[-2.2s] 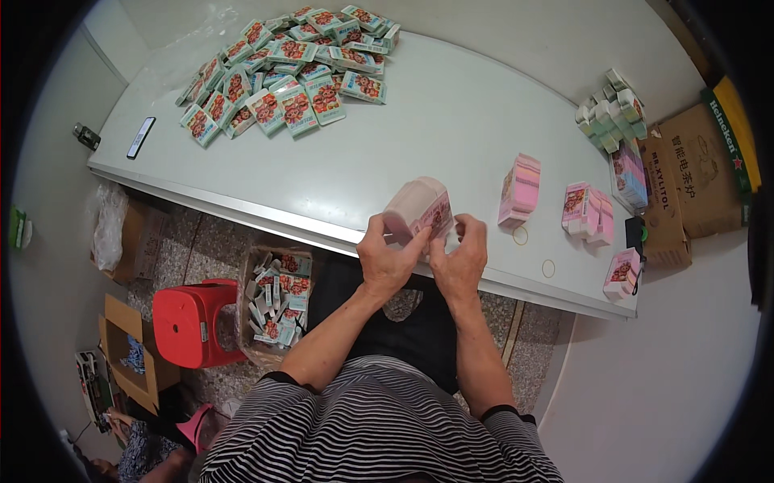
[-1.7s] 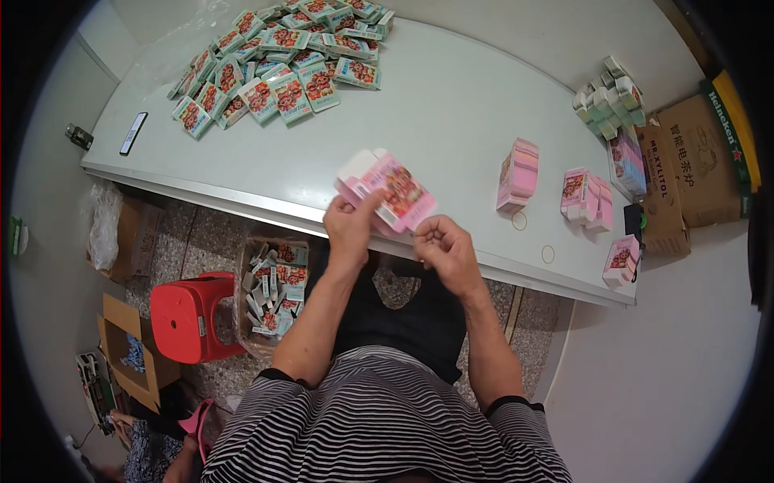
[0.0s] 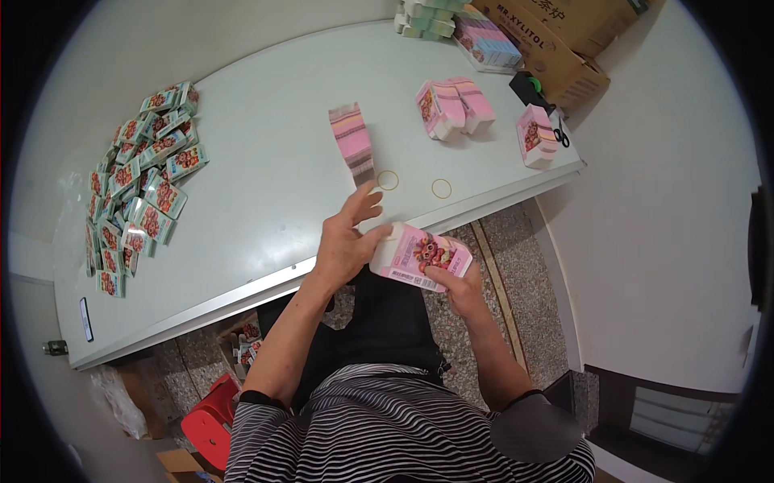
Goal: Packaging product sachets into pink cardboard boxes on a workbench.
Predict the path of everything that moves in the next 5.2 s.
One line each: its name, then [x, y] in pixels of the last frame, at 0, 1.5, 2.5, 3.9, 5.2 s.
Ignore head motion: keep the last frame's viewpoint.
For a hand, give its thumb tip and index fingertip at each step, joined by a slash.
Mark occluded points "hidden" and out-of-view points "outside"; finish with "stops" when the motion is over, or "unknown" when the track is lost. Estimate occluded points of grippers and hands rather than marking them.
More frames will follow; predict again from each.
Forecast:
stack of flat pink cartons: [421, 256] [371, 340] [299, 241] [249, 226] [252, 217]
left hand: [382, 228]/[377, 187] [396, 205]/[401, 173] [290, 264]/[266, 237] [244, 237]/[217, 230] [252, 208]/[239, 209]
right hand: [428, 272]/[435, 239] [378, 348]/[379, 327] [317, 255]/[321, 218] [256, 234]/[267, 180] [257, 171]/[254, 183]

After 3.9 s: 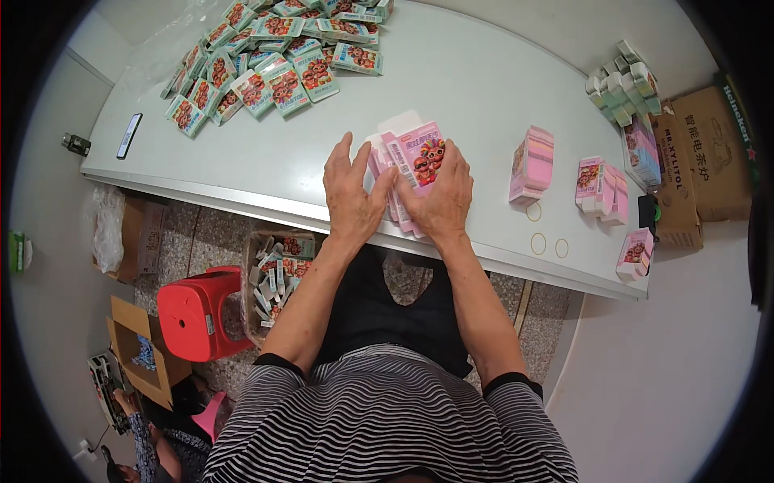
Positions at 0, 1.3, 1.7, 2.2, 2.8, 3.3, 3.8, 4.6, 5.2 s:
stack of flat pink cartons: [409, 167] [404, 157] [419, 140] [431, 152] [416, 158] stops
pink cardboard box: hidden [438, 110] [461, 131] [502, 190] [481, 199] [391, 233] [389, 241] [395, 260] [391, 270]
left hand: [391, 172]/[366, 146] [408, 150]/[386, 139] [422, 136]/[400, 106] [408, 150]/[430, 142] [377, 177]/[377, 144] [392, 274]/[414, 204] [397, 257]/[394, 221] [394, 276]/[391, 248] [391, 282]/[392, 260]
right hand: [403, 177]/[452, 140] [440, 123]/[422, 128] [470, 129]/[446, 124] [500, 200]/[492, 179] [465, 214]/[497, 180] [385, 274]/[423, 214] [387, 264]/[396, 238] [401, 259]/[391, 257] [410, 257]/[390, 250]

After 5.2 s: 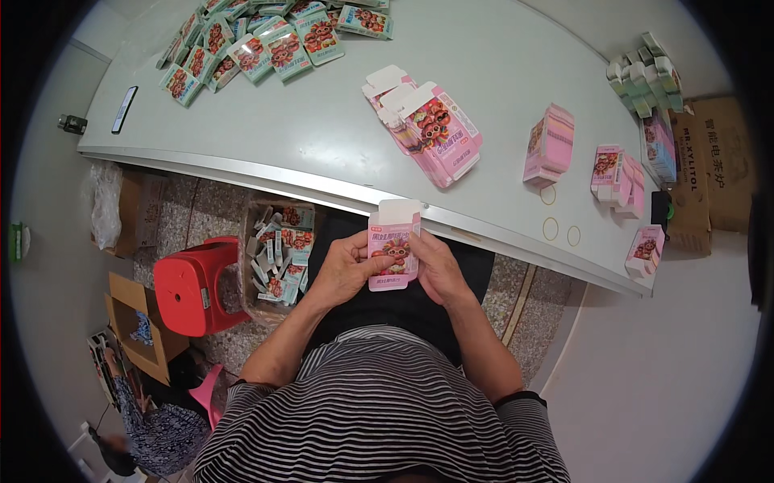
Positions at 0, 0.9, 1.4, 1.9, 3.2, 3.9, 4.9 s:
pink cardboard box: [393, 246] [389, 259] [390, 244] [390, 253] [366, 296] [367, 301] [366, 290]
left hand: [392, 260]/[395, 236] [358, 243]/[373, 241] [381, 252]/[380, 231] [381, 256]/[380, 244] [359, 277]/[361, 270] stops
right hand: [414, 234]/[393, 225] [412, 266]/[396, 255] [406, 257]/[408, 225] [402, 256]/[395, 240] [382, 280]/[376, 267] [382, 276]/[372, 271] [375, 287]/[373, 254]

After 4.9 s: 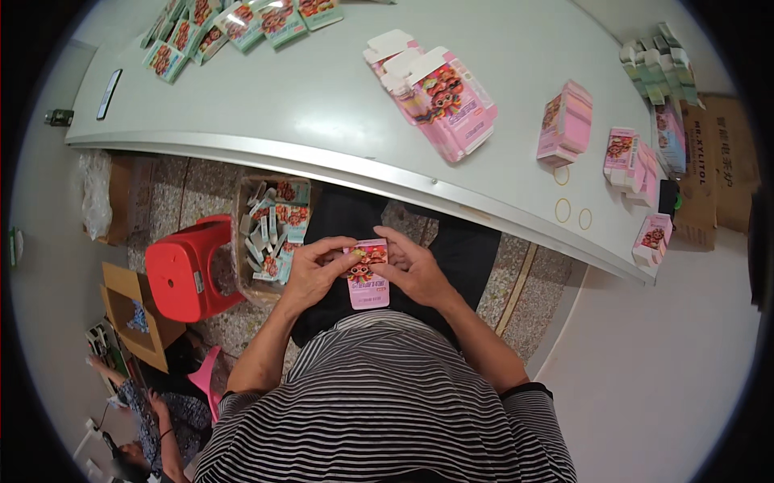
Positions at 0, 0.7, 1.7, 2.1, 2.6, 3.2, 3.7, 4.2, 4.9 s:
pink cardboard box: [368, 273] [481, 29] [485, 10] stops
pink cardboard box: hidden hidden [385, 169] [383, 190] [382, 212] [377, 226] [368, 276] [371, 287] [371, 288]
left hand: [357, 258]/[358, 246] [386, 154]/[383, 153] [395, 227]/[403, 106] [399, 214]/[398, 154] [373, 211]/[377, 199] [367, 233]/[353, 193] [358, 262]/[357, 259] [359, 270]/[360, 260] [357, 270]/[363, 264]
right hand: [377, 268]/[375, 232] [475, 118]/[515, 91] [385, 218]/[442, 139] [377, 223]/[411, 182] [398, 214]/[396, 204] [395, 227]/[405, 193] [381, 259]/[382, 258] [386, 267]/[380, 260] [385, 268]/[376, 260]

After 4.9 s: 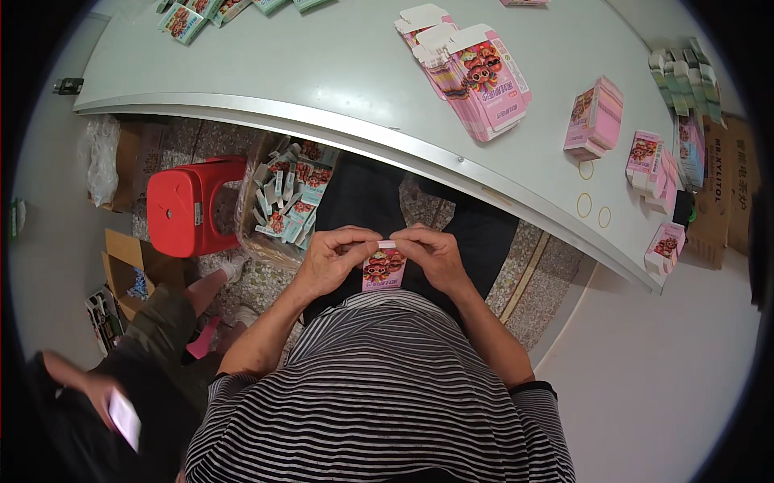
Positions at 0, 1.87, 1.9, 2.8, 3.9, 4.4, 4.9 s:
pink cardboard box: [383, 266] [388, 265] [388, 265] [402, 255] [394, 252] [393, 240] [425, 168]
left hand: [370, 246]/[377, 240] [386, 274]/[404, 238] [387, 278]/[407, 241] [417, 288]/[425, 260] [409, 283]/[420, 252] [410, 258]/[418, 208] [411, 201]/[415, 164]
right hand: [400, 246]/[391, 237] [402, 254]/[403, 250] [403, 253]/[404, 249] [415, 243]/[406, 230] [409, 240]/[401, 229] [412, 235]/[406, 215] [481, 144]/[472, 133]

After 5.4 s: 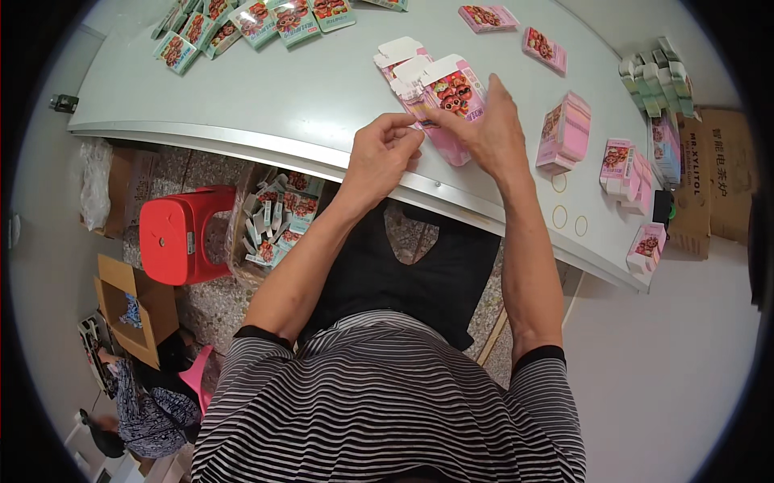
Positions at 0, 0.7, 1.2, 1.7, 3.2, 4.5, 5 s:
pink cardboard box: [455, 94] [415, 173] [409, 190] [393, 200] [370, 284] [370, 286] [524, 52]
left hand: [421, 135]/[414, 126] [429, 232]/[415, 111] [411, 203]/[402, 166] [383, 210]/[366, 170] [354, 262]/[356, 253] [363, 278]/[365, 265] [372, 176]/[364, 155]
right hand: [436, 110]/[493, 85] [408, 214]/[443, 147] [415, 200]/[424, 178] [412, 205]/[415, 181] [385, 256]/[376, 251] [382, 275]/[374, 258] [511, 105]/[514, 89]

